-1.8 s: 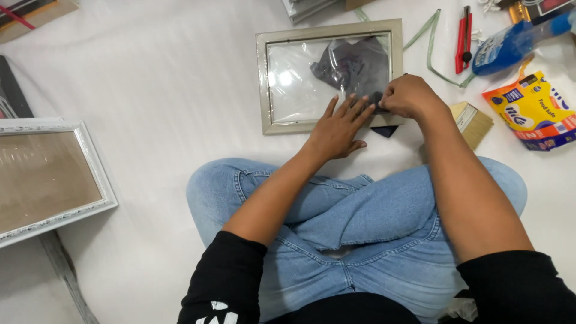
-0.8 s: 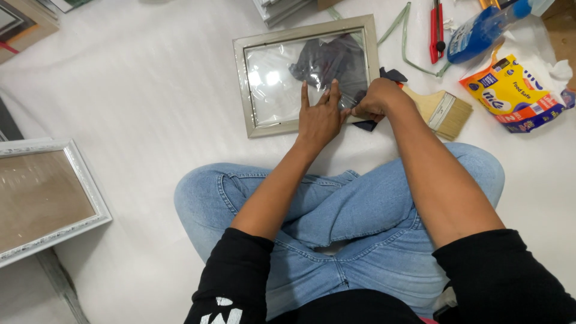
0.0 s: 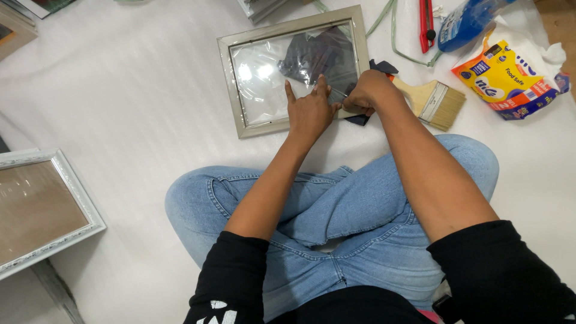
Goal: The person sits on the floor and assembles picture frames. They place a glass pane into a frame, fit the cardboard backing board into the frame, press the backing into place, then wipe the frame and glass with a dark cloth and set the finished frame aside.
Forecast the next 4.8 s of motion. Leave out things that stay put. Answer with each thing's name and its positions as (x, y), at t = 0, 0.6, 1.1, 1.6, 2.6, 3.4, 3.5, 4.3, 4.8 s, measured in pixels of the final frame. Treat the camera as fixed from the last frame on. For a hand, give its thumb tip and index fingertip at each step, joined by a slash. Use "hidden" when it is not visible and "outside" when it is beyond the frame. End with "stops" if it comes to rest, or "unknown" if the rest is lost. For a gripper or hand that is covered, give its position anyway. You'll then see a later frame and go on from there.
brown cardboard backing board: outside outside outside outside outside outside outside outside (290, 30)
left hand: (337, 103)/(320, 77) (285, 91)/(273, 84) (257, 118)/(219, 87) (262, 119)/(218, 87) (245, 113)/(214, 85) (251, 108)/(213, 81) (257, 108)/(215, 79) (245, 65)/(206, 52) (206, 52)/(254, 49)
right hand: (346, 108)/(367, 103) (322, 91)/(328, 94) (271, 113)/(274, 109) (271, 119)/(273, 109) (267, 117)/(261, 96) (266, 113)/(268, 82) (267, 111)/(269, 81) outside (326, 84)/(314, 79)

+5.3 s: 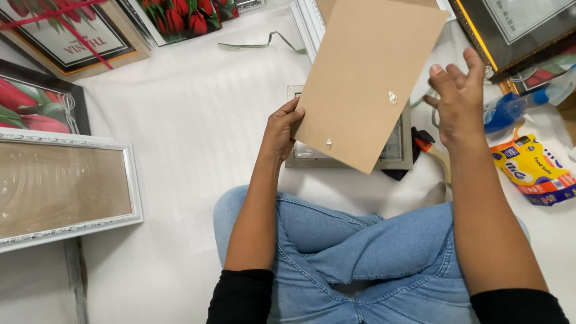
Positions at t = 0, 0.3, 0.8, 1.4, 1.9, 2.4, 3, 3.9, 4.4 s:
picture frame with grey-beige back: (349, 128) (349, 128) (349, 128) (349, 128) (349, 128) (364, 114) (359, 110) (356, 118) (371, 133)
brown cardboard backing board: (369, 81) (373, 165) (372, 157) (364, 153) (362, 144) (360, 144) (356, 142) (354, 137) (359, 135)
left hand: (301, 112)/(303, 99) (313, 143)/(323, 135) (307, 145)/(302, 148) (313, 153)/(295, 135) (339, 178)/(352, 155) (336, 184)/(349, 155) (334, 184)/(346, 155) (333, 174)/(346, 148) (339, 169)/(350, 145)
right hand: (437, 69)/(467, 50) (430, 122)/(427, 128) (409, 142)/(425, 136) (400, 147)/(418, 144) (406, 135)/(422, 134) (390, 115)/(393, 112) (393, 114)/(396, 111) (412, 113)/(412, 108) (414, 161)/(420, 139)

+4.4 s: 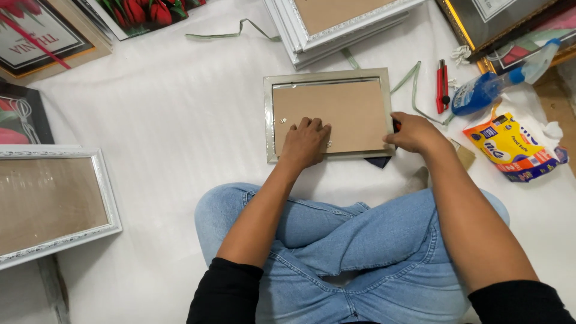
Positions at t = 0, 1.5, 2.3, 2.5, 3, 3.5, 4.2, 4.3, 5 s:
picture frame with grey-beige back: (328, 115) (331, 116) (324, 108) (323, 109) (309, 110) (297, 114) (304, 113) stops
brown cardboard backing board: (330, 118) (331, 114) (326, 107) (328, 107) (322, 108) (317, 109) (321, 110) stops
left hand: (317, 154)/(326, 130) (277, 138)/(269, 137) (268, 121)/(264, 120) (261, 114)/(260, 113) (261, 119)/(262, 118) (267, 118)/(262, 116) (270, 114)/(263, 115) stops
right hand: (389, 139)/(394, 117) (383, 143)/(383, 122) (354, 133)/(364, 113) (337, 129)/(349, 108) (270, 141)/(295, 112) (268, 143)/(292, 111) (268, 144)/(289, 112) (268, 144)/(289, 113) (275, 148)/(285, 128)

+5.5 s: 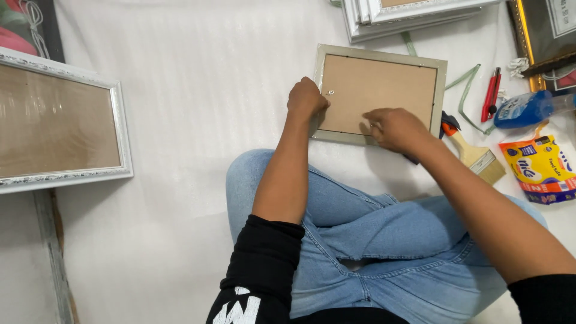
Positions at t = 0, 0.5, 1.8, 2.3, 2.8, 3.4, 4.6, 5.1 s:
picture frame with grey-beige back: (378, 97) (383, 104) (396, 106) (398, 102) (387, 105) (386, 105) (393, 95) (273, 133)
brown cardboard backing board: (378, 97) (382, 104) (396, 106) (398, 102) (387, 105) (386, 105) (392, 94) (272, 132)
left hand: (322, 105)/(310, 93) (327, 108)/(311, 96) (358, 142)/(336, 95) (359, 138)/(343, 84) (348, 120)/(354, 60) (348, 121)/(349, 59) (326, 99)/(306, 96) (197, 161)/(185, 158)
right hand: (375, 129)/(368, 118) (443, 130)/(448, 120) (430, 150)/(441, 116) (424, 143)/(438, 109) (422, 131)/(434, 70) (426, 132)/(434, 71) (448, 108)/(462, 95) (346, 145)/(346, 125)

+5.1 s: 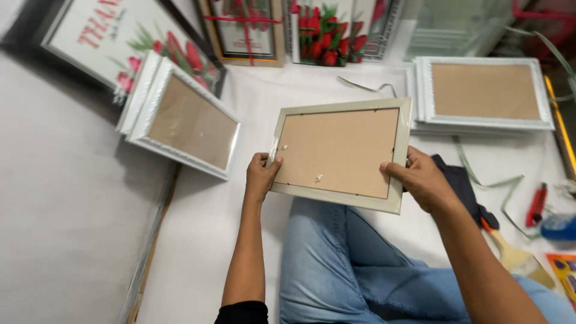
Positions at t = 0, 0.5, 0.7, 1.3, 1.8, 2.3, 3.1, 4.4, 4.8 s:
picture frame with grey-beige back: (337, 153) (285, 144) (279, 136) (255, 131) (250, 126) (273, 140) (242, 115) (193, 112) (195, 113)
brown cardboard backing board: (337, 152) (284, 143) (278, 137) (253, 132) (248, 128) (271, 140) (241, 115) (193, 112) (195, 114)
left hand: (281, 158)/(271, 158) (247, 160)/(242, 160) (233, 157)/(234, 157) (247, 169)/(235, 158) (239, 164)/(233, 156) (271, 183)/(254, 168) (179, 117)/(165, 113) (154, 112)/(143, 105) (160, 113)/(143, 107)
right hand: (386, 168)/(389, 158) (291, 148)/(296, 143) (280, 141)/(287, 136) (248, 124)/(258, 123) (229, 118)/(251, 123) (286, 142)/(295, 135) (280, 150)/(293, 141) (255, 151)/(256, 153) (255, 150)/(254, 152)

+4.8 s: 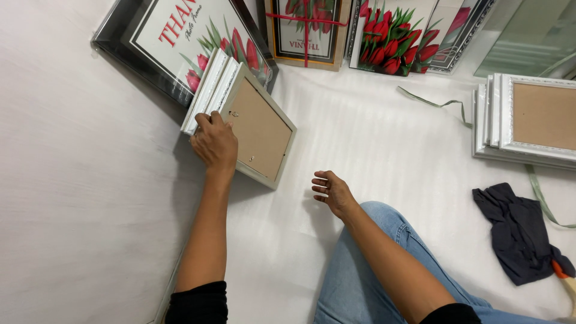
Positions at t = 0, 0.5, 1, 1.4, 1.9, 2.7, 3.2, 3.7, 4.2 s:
picture frame with grey-beige back: (257, 126) (258, 129) (259, 130) (258, 133) (253, 141) stops
brown cardboard backing board: (258, 127) (258, 130) (260, 131) (259, 133) (258, 142) stops
white ornate picture frame with backing: (546, 116) (546, 116) (546, 116) (546, 116) (546, 116) (546, 116) (558, 131) (566, 130) (494, 198)
dark cloth: (517, 232) (517, 232) (517, 232) (517, 232) (517, 232) (549, 241) (537, 232) (537, 238) (527, 287)
left hand: (229, 124)/(215, 117) (230, 122)/(219, 114) (230, 123)/(218, 114) (228, 131)/(215, 115) (282, 124)/(258, 102) (521, 193)/(514, 171) (502, 144)/(493, 159) (520, 133)/(501, 139) (430, 194)/(420, 193)
right hand: (321, 173)/(315, 174) (321, 174)/(315, 175) (322, 174)/(316, 176) (324, 179)/(318, 181) (425, 199)/(413, 194) (492, 219)/(494, 213) (498, 210)/(500, 205) (507, 211)/(508, 203) outside

